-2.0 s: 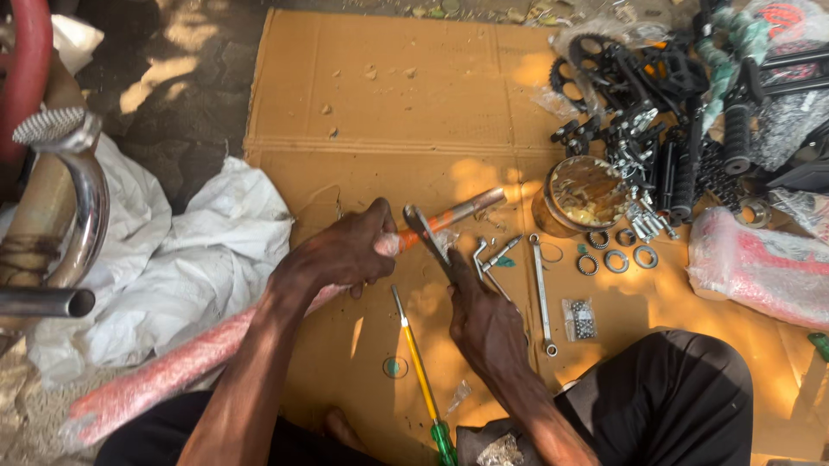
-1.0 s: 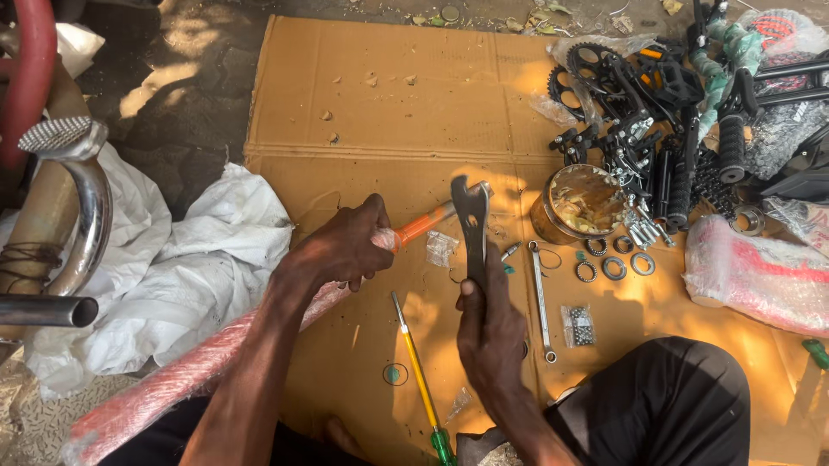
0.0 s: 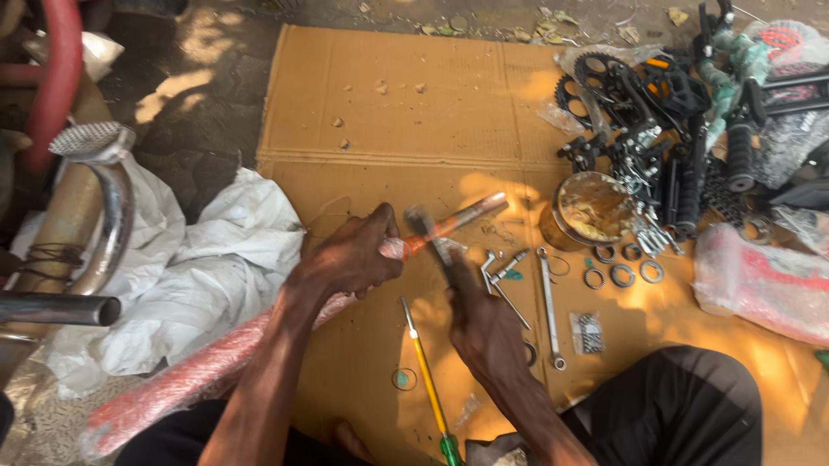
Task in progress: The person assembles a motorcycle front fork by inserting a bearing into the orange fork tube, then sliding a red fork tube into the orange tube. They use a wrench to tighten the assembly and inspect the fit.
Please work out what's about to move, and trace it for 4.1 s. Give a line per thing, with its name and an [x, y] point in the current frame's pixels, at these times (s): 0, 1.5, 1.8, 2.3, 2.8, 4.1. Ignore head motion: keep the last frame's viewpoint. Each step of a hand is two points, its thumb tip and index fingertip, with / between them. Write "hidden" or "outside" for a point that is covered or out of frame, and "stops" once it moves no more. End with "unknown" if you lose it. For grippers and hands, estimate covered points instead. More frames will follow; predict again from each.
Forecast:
orange bicycle fork with bubble-wrapped legs: [392, 250] [380, 239] [380, 240] [382, 237] [385, 238] [386, 215]
large flat steel spanner: [456, 278] [446, 285] [459, 274] [432, 280] [448, 282] [520, 382]
left hand: [393, 265]/[385, 240] [378, 252]/[368, 226] [375, 250]/[364, 225] [379, 250]/[365, 223] [378, 254]/[363, 223] [390, 228]/[398, 189]
right hand: [453, 294]/[461, 248] [446, 296]/[455, 259] [450, 280]/[465, 241] [440, 288]/[449, 248] [451, 299]/[457, 261] [529, 373]/[523, 353]

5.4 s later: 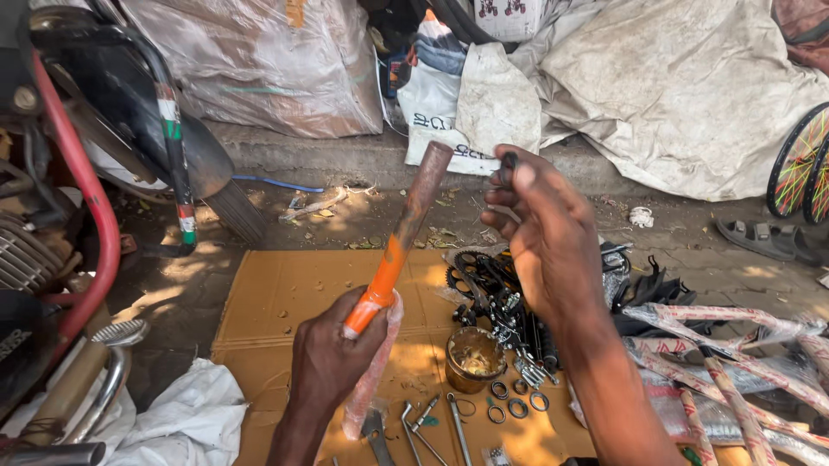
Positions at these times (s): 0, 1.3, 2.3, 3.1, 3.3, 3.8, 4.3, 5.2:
orange bicycle fork with bubble-wrapped legs: [367, 311] [377, 310] [356, 313] [329, 291] [334, 300] [348, 307] [367, 297] [377, 298]
large flat steel spanner: [381, 453] [381, 453] [381, 453] [381, 453] outside [431, 430] [458, 298] [427, 332]
black bearing race ring: [508, 164] [404, 260] [366, 292] [329, 267] [333, 273] [352, 282] [372, 275] [380, 280]
left hand: [384, 317]/[373, 290] [389, 318]/[379, 290] [388, 317]/[370, 256] [351, 294]/[326, 254] [357, 301]/[330, 258] [371, 317]/[356, 263] [382, 313]/[375, 257] [392, 310]/[376, 262]
right hand: [524, 183]/[500, 166] [458, 200]/[452, 153] [380, 297]/[389, 243] outside/[413, 463] outside [453, 425]/[457, 420] [475, 282]/[480, 284] [456, 319]/[461, 333]

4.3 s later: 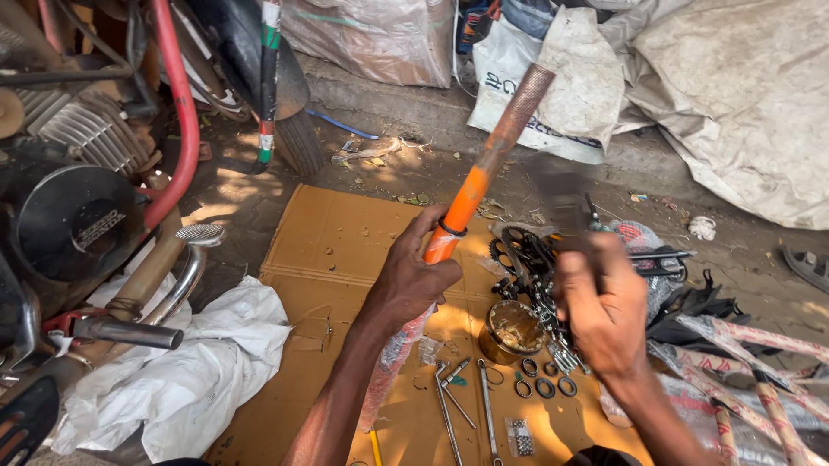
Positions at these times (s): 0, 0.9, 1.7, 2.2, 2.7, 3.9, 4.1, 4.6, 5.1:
orange bicycle fork with bubble-wrapped legs: [439, 250] [449, 253] [462, 293] [476, 273] [477, 277] [472, 296] [464, 294] [475, 269] [457, 264]
large flat steel spanner: [587, 265] [563, 292] outside [679, 316] [650, 281] [739, 426] [718, 424] [649, 326] [584, 309]
black bearing race ring: [452, 228] [458, 235] [462, 273] [486, 254] [487, 261] [472, 271] [478, 278] [494, 261] [480, 252]
left hand: [455, 268]/[453, 211] [463, 268]/[454, 216] [482, 291]/[459, 266] [497, 297]/[480, 243] [495, 305]/[488, 246] [506, 300]/[471, 252] [501, 304]/[482, 251] [486, 287]/[493, 247] [470, 283]/[479, 234]
right hand: [561, 256]/[561, 259] [527, 290]/[526, 305] [466, 372]/[479, 358] [595, 303]/[586, 308] [598, 272]/[595, 289] [481, 345]/[485, 332] [490, 348]/[487, 338] [559, 307]/[561, 308] [525, 308]/[534, 310]

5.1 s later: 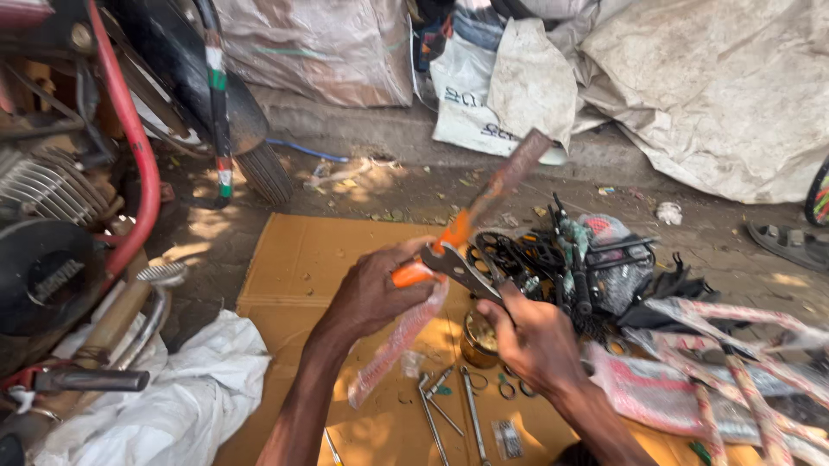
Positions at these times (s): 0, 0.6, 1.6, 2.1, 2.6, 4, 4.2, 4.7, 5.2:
orange bicycle fork with bubble-wrapped legs: [417, 273] [412, 282] [367, 270] [376, 264] [389, 265] [425, 266] [425, 265] [426, 265] [444, 265]
large flat steel spanner: [497, 298] [511, 303] [425, 273] [483, 232] [451, 262] [508, 259] [560, 235] [508, 256] [504, 261]
black bearing race ring: [438, 259] [427, 272] [371, 249] [380, 246] [394, 247] [433, 249] [430, 249] [434, 249] [449, 247]
left hand: [431, 289]/[436, 241] [430, 297]/[431, 251] [383, 280]/[389, 245] [387, 281]/[397, 247] [402, 277]/[403, 246] [445, 282]/[440, 236] [442, 278]/[437, 233] [449, 276]/[424, 242] [474, 273]/[408, 250]
right hand: [488, 308]/[498, 309] [504, 301]/[493, 307] [454, 273]/[467, 273] [453, 251]/[464, 257] [452, 259]/[463, 263] [496, 270]/[511, 270] [518, 244]/[519, 250] [494, 262]/[513, 271] [506, 256]/[526, 268]

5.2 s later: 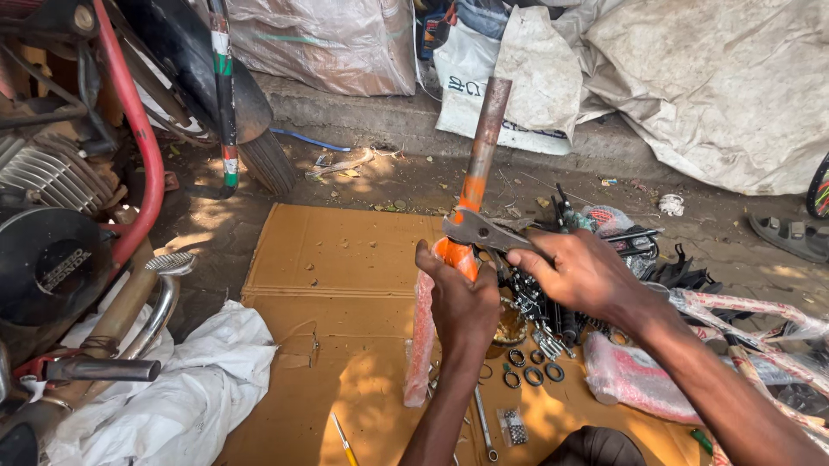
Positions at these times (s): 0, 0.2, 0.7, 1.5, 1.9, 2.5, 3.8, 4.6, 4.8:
orange bicycle fork with bubble-wrapped legs: [455, 255] [457, 256] [444, 260] [433, 270] [434, 263] [378, 235] [357, 234] [375, 279] [375, 280]
large flat steel spanner: [531, 250] [562, 229] [540, 242] [537, 258] [504, 252] [482, 374] [403, 435] stops
black bearing race ring: [460, 237] [462, 238] [453, 248] [439, 251] [439, 247] [378, 219] [354, 215] [376, 256] [378, 254]
left hand: [485, 263]/[418, 240] [488, 262]/[421, 239] [449, 273]/[455, 231] [459, 286]/[449, 240] [459, 279]/[449, 240] [398, 245]/[391, 215] [371, 255]/[372, 220] [389, 289]/[379, 240] [388, 299]/[377, 246]
right hand: [519, 246]/[537, 258] [526, 238]/[542, 251] [531, 237]/[503, 240] [501, 265]/[513, 271] [483, 265]/[501, 269] [472, 389]/[462, 373] [503, 360]/[500, 349] [522, 315]/[470, 273] [445, 301]/[429, 238]

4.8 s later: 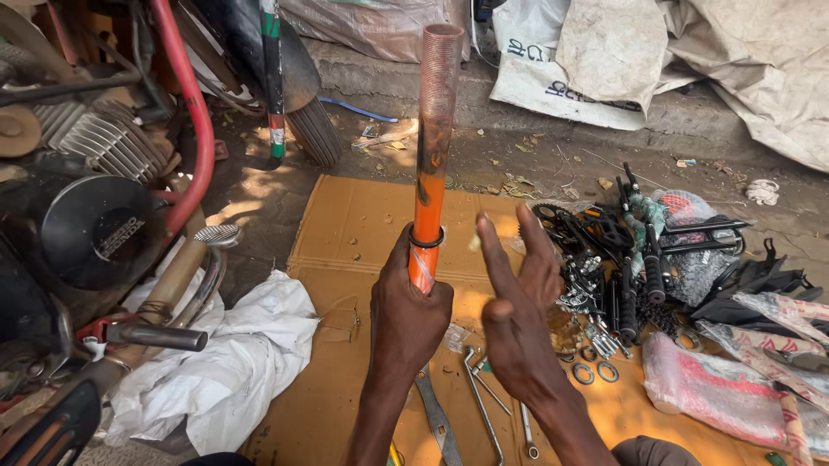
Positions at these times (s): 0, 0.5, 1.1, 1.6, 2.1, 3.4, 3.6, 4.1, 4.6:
orange bicycle fork with bubble-wrapped legs: [422, 267] [419, 267] [415, 274] [424, 281] [424, 279] [378, 308] [379, 306] [382, 304] [372, 301]
black bearing race ring: [426, 238] [423, 237] [421, 245] [432, 260] [431, 259] [379, 278] [380, 276] [381, 276] [369, 275]
left hand: [435, 288]/[426, 230] [435, 289]/[421, 227] [424, 302]/[424, 241] [412, 321]/[437, 276] [413, 316]/[433, 278] [461, 54]/[434, 114] [452, 54]/[430, 106] [455, 54]/[438, 101] [423, 51]/[420, 82]
right hand: [502, 300]/[484, 225] [462, 285]/[458, 218] [522, 312]/[471, 245] [485, 314]/[452, 243] [504, 308]/[456, 251] [440, 342]/[414, 256] [432, 324]/[422, 242] [522, 274]/[427, 223] [494, 251]/[394, 243]

